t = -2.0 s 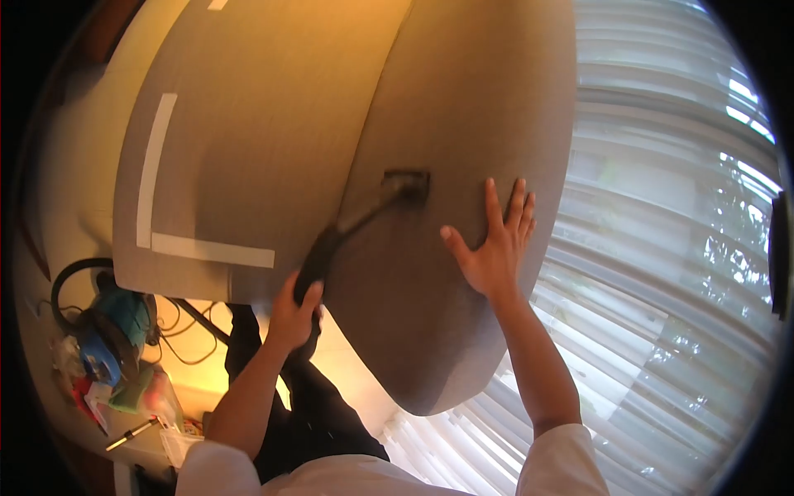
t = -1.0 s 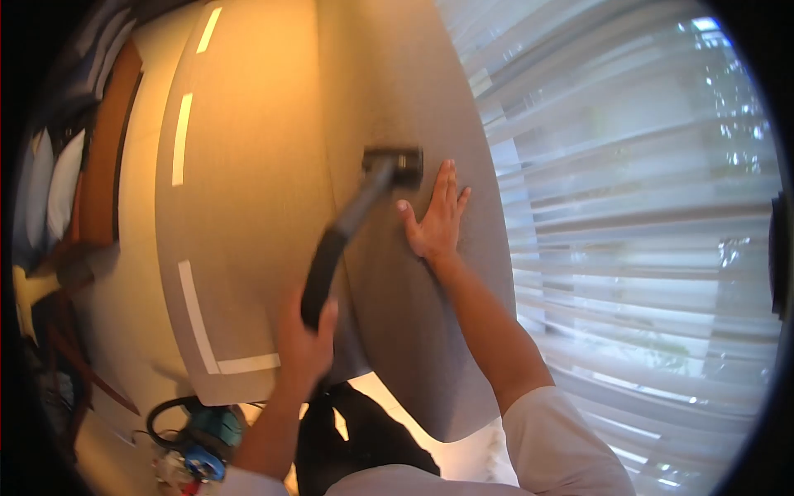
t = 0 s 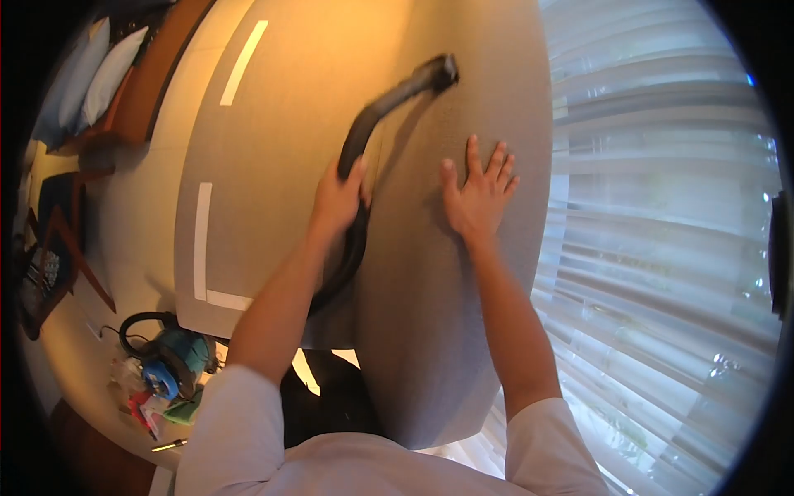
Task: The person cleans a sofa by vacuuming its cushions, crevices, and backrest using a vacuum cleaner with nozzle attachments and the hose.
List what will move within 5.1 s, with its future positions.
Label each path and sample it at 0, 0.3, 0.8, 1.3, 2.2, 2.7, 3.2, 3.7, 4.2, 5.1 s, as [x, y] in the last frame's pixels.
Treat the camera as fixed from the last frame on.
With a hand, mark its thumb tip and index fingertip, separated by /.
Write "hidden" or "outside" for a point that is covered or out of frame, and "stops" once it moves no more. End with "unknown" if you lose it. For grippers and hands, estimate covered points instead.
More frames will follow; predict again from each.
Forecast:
black vacuum hose with nozzle: [360, 134] [335, 216] [339, 184] [326, 202] [322, 245] [340, 174] [356, 115] [349, 111] [318, 222] [348, 84]
left hand: [362, 165]/[359, 176] [337, 240]/[337, 243] [335, 208]/[335, 210] [321, 227]/[322, 231] [319, 255]/[323, 261] [337, 193]/[341, 200] [357, 136]/[359, 147] [352, 127]/[353, 138] [316, 234]/[316, 241] [349, 106]/[351, 119]
right hand: [444, 160]/[477, 136] [437, 110]/[475, 89] [434, 103]/[471, 70] [436, 101]/[471, 69] [440, 100]/[475, 71] [441, 94]/[475, 70] unknown

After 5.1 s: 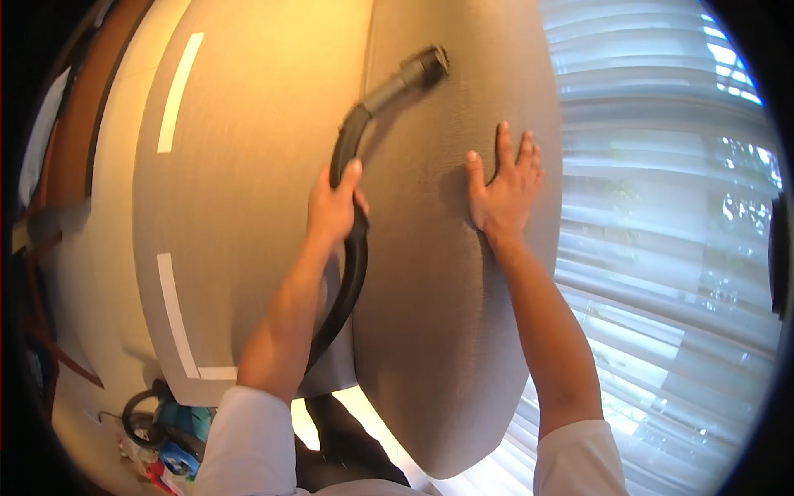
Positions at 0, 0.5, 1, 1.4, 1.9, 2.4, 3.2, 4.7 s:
black vacuum hose with nozzle: [350, 136] [400, 173] [351, 123] [283, 62] outside [342, 181] [566, 33] [359, 130]
left hand: [358, 171]/[356, 182] [402, 231]/[379, 207] unknown
right hand: [469, 155]/[507, 124] [479, 162]/[523, 132] unknown

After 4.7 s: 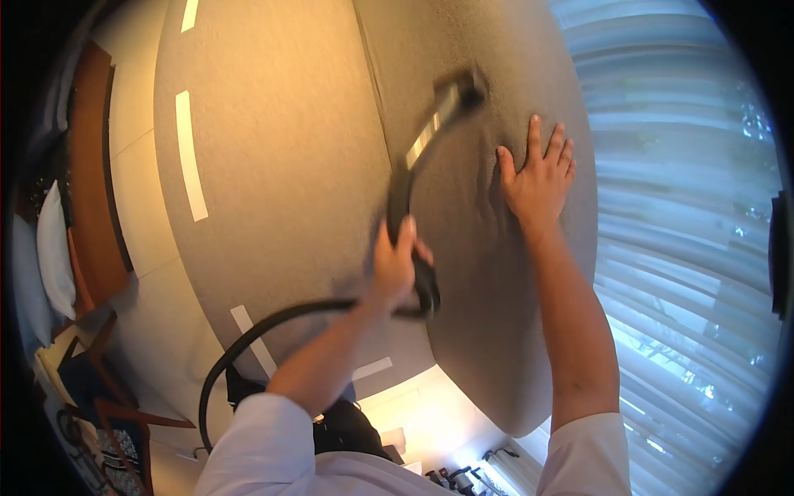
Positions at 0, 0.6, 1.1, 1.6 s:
black vacuum hose with nozzle: [399, 192] [391, 200] [372, 157] [347, 121]
left hand: [411, 216]/[412, 224] [400, 220]/[402, 224] [384, 178]/[385, 187] [358, 141]/[359, 150]
right hand: [502, 149]/[536, 116] [488, 129]/[526, 94] [480, 134]/[491, 92] [476, 133]/[489, 89]

